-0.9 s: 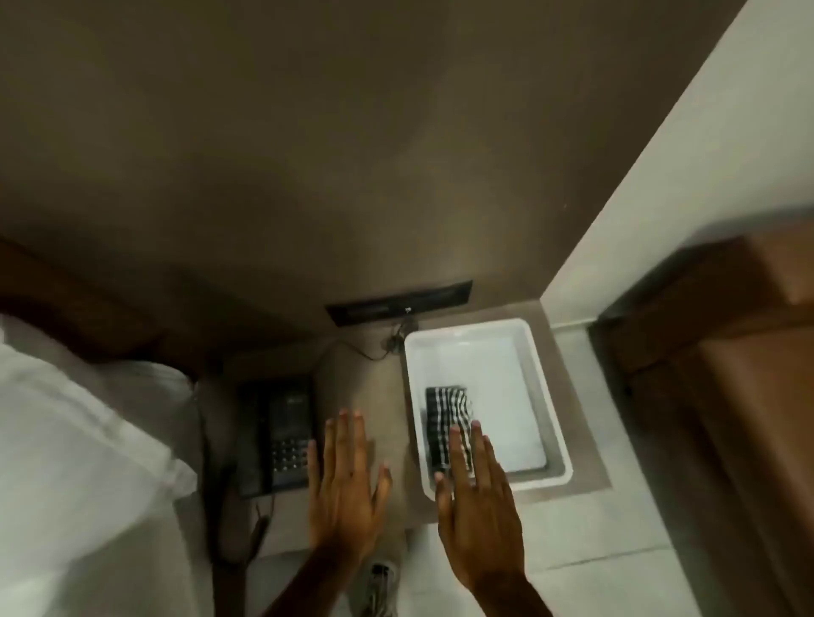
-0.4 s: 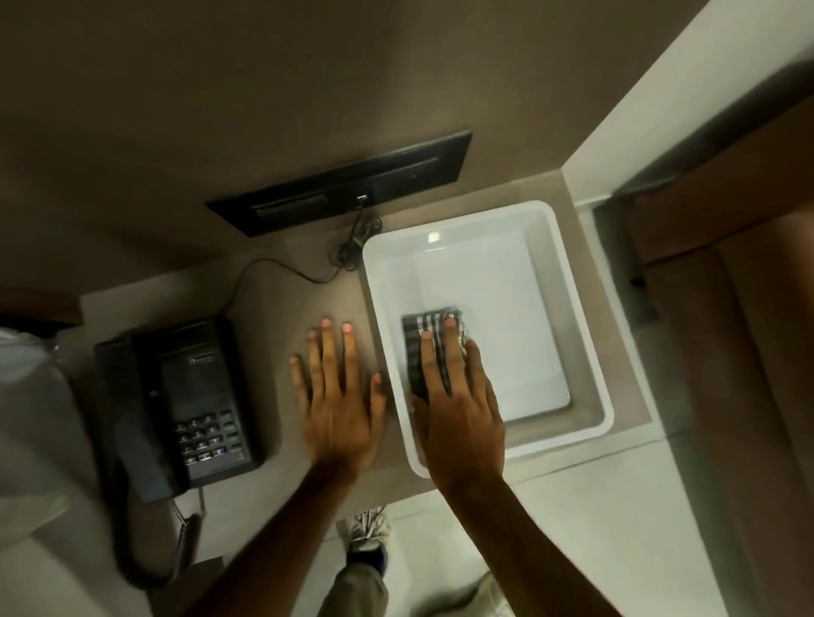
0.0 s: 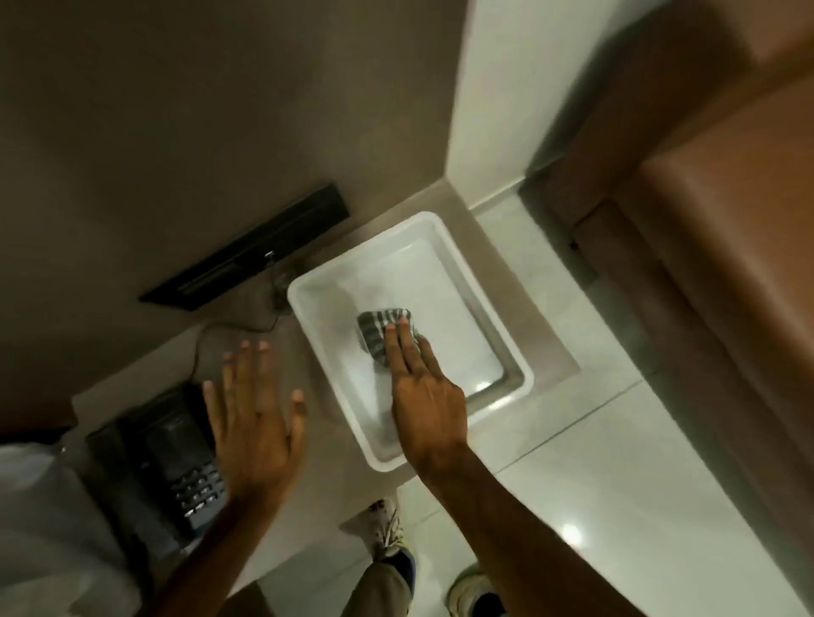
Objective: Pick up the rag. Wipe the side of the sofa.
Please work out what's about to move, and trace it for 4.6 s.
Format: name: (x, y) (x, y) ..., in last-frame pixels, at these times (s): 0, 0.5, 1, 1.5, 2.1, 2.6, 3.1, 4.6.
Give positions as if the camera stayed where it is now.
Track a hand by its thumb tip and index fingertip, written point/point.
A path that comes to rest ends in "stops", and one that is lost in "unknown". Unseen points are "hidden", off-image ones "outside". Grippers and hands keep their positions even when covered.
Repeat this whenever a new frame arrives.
black and white checked rag: (387, 338) outside outside (750, 447) (763, 453) (754, 470) (774, 519) outside
left hand: (294, 389)/(261, 347) outside outside outside outside outside outside outside
right hand: (407, 392)/(397, 319) outside outside (802, 492)/(776, 493) outside/(791, 488) outside/(761, 488) outside/(795, 557) outside

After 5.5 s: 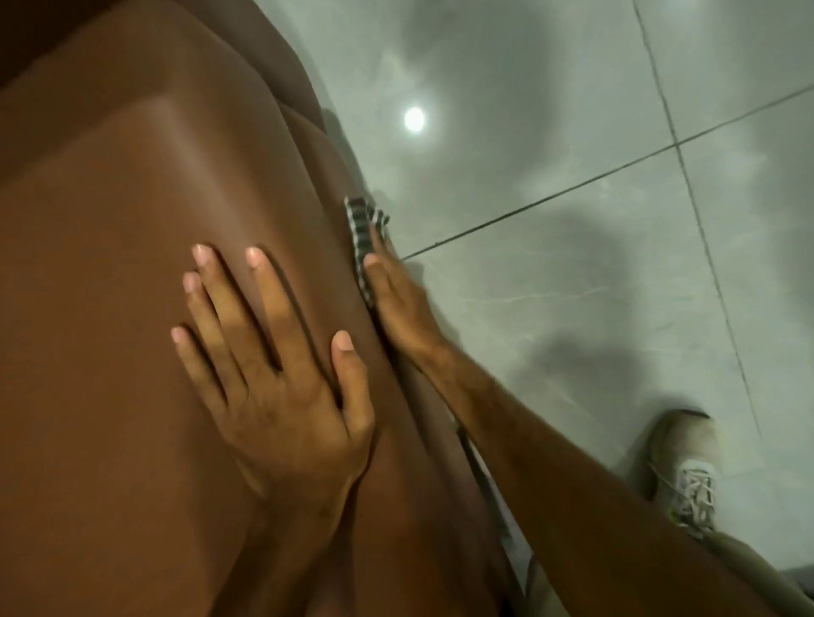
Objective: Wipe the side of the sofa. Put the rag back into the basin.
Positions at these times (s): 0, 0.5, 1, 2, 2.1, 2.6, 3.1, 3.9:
black and white checked rag: (362, 242) (359, 217) (401, 307) (476, 478) (492, 520) (494, 513) outside outside
left hand: (326, 333)/(238, 266) (329, 334)/(244, 269) (327, 330)/(236, 267) (396, 582)/(320, 534) (394, 578)/(317, 533) outside outside outside
right hand: (367, 256)/(369, 224) (360, 223)/(363, 203) (404, 316)/(404, 293) (477, 484)/(469, 451) (492, 524)/(479, 499) (493, 549)/(486, 520) outside outside

